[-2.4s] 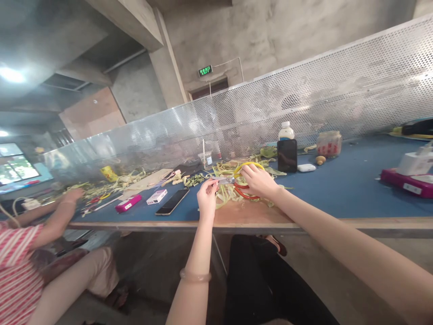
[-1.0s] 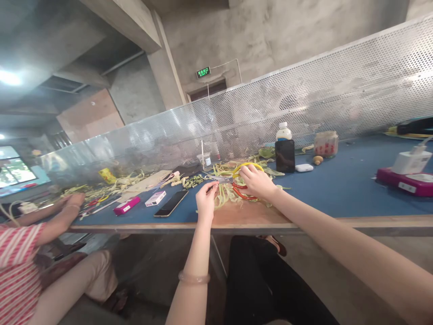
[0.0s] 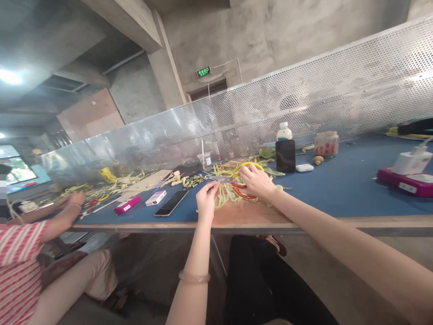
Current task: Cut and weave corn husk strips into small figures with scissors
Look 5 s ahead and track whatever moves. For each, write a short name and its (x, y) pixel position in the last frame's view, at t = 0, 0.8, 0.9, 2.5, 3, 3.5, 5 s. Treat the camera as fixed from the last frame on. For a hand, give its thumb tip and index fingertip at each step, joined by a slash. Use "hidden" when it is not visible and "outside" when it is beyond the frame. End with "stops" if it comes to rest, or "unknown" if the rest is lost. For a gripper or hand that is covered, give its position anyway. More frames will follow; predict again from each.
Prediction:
scissors with red and yellow handles: (236, 181) (236, 181) (236, 181) (252, 164) (253, 164) (255, 163) (251, 199)
left hand: (218, 186)/(218, 183) (218, 186)/(219, 184) (219, 186)/(219, 184) (178, 208)/(172, 204) unknown
right hand: (239, 187)/(240, 176) (238, 187)/(240, 176) (238, 187)/(240, 177) (250, 168)/(258, 161) (250, 168)/(258, 162) (251, 167)/(259, 162) (241, 189)/(246, 206)

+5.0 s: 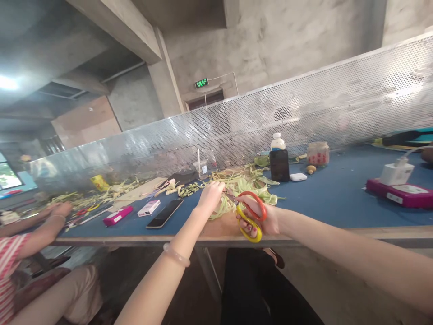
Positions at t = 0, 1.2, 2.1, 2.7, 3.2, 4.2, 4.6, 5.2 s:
scissors with red and yellow handles: (246, 210) (237, 202) (234, 202) (235, 201) (234, 200) (233, 201) (235, 200) (236, 199)
thin corn husk strip: (223, 188) (215, 187) (213, 187) (212, 187) (212, 186) (210, 185) (210, 185) (207, 185)
left hand: (221, 192)/(223, 194) (213, 191)/(216, 193) (212, 191)/(214, 193) stops
right hand: (236, 200)/(241, 217) (227, 191)/(234, 210) (223, 191)/(230, 208) (223, 195)/(231, 209) stops

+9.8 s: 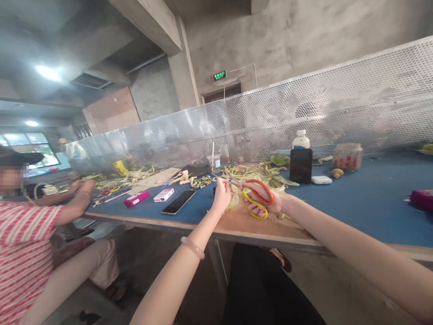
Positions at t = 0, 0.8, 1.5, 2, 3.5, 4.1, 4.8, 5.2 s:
scissors with red and yellow handles: (252, 195) (251, 196) (251, 196) (251, 196) (256, 186) (297, 186) (310, 196) (318, 194)
bunch of pale green corn husk strips: (237, 199) (237, 199) (237, 199) (237, 199) (237, 199) (237, 199) (262, 191) (252, 184)
left hand: (229, 183)/(228, 184) (228, 183)/(227, 184) (229, 184)/(228, 185) (230, 184)/(228, 185) (229, 182)/(228, 183) (124, 227)/(129, 222) (246, 195)/(246, 197) (244, 158)/(246, 159)
right hand: (243, 184)/(248, 201) (241, 186)/(248, 201) (241, 187)/(249, 201) (240, 187)/(249, 202) (249, 174)/(248, 193) (288, 184)/(300, 185) (297, 190)/(314, 191) (250, 169)/(248, 172)

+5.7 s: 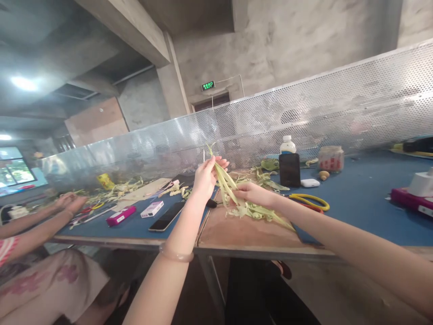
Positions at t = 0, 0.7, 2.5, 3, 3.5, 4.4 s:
bunch of pale green corn husk strips: (231, 191) (228, 194) (247, 199) (245, 199) (247, 202) (250, 207)
left hand: (215, 157)/(221, 159) (197, 161)/(202, 163) (242, 196)/(243, 199) unknown
right hand: (232, 193)/(232, 202) (244, 205)/(243, 208) (247, 196)/(254, 199) (252, 190)/(255, 194) (268, 228)/(261, 227) (256, 200)/(252, 200)

